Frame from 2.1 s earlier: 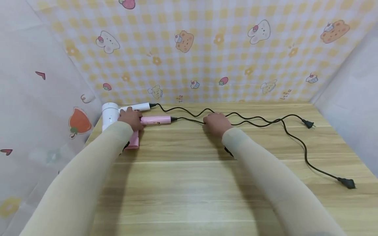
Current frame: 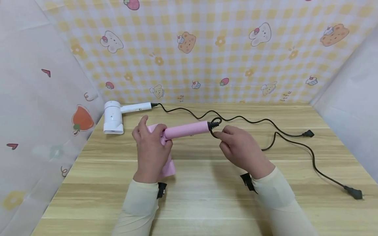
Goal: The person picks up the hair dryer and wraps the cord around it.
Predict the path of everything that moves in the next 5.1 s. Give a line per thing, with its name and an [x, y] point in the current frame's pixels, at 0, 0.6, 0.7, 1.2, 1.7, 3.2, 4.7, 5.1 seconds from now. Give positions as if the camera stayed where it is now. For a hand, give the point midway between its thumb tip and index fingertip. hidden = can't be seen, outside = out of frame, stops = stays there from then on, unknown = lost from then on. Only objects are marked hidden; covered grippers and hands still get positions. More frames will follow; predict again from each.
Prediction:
left hand: [165, 135] [168, 136] [168, 136] [171, 136] [173, 138] [168, 136] [169, 136] [171, 137]
right hand: [216, 138] [215, 145] [213, 144] [215, 134] [216, 126] [214, 156] [213, 130] [212, 126]

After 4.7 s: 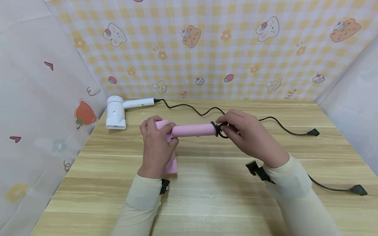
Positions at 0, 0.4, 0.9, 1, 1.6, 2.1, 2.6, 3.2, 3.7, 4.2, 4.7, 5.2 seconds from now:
right hand: [218, 127] [217, 123] [218, 120] [218, 120] [215, 129] [216, 141] [213, 148] [221, 151] [224, 141] [222, 126] [221, 120] [215, 126]

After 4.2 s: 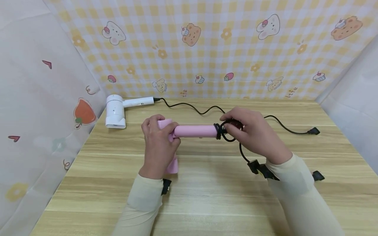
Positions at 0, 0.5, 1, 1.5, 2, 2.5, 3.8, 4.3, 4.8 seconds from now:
right hand: [222, 125] [221, 120] [215, 125] [212, 135] [212, 145] [216, 156] [225, 141] [220, 121] [218, 117]

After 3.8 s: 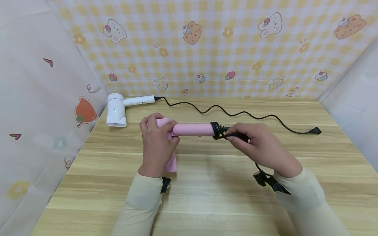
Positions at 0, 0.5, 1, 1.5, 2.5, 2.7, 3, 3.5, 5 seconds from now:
right hand: [226, 140] [222, 120] [219, 117] [215, 126] [215, 147] [215, 151] [217, 151] [222, 142] [217, 116]

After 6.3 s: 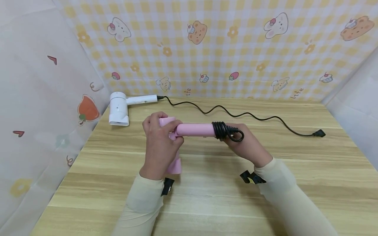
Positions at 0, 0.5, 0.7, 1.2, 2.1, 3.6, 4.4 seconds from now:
right hand: [217, 138] [215, 143] [215, 144] [216, 150] [220, 151] [223, 123] [218, 125]

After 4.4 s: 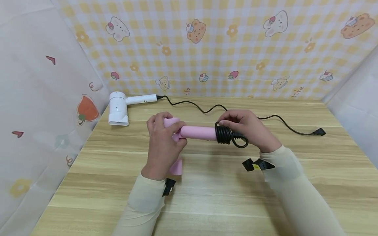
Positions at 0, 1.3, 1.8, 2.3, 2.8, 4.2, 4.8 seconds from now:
pink hair dryer: [177, 136] [181, 132] [189, 129] [190, 132] [190, 133] stops
white hair dryer: [121, 105] [121, 105] [121, 105] [121, 105] [121, 105] [143, 108] [158, 115]
left hand: [181, 133] [186, 129] [194, 126] [198, 131] [197, 129] [138, 110] [158, 109]
right hand: [218, 124] [218, 141] [220, 140] [221, 145] [221, 145] [207, 113] [202, 115]

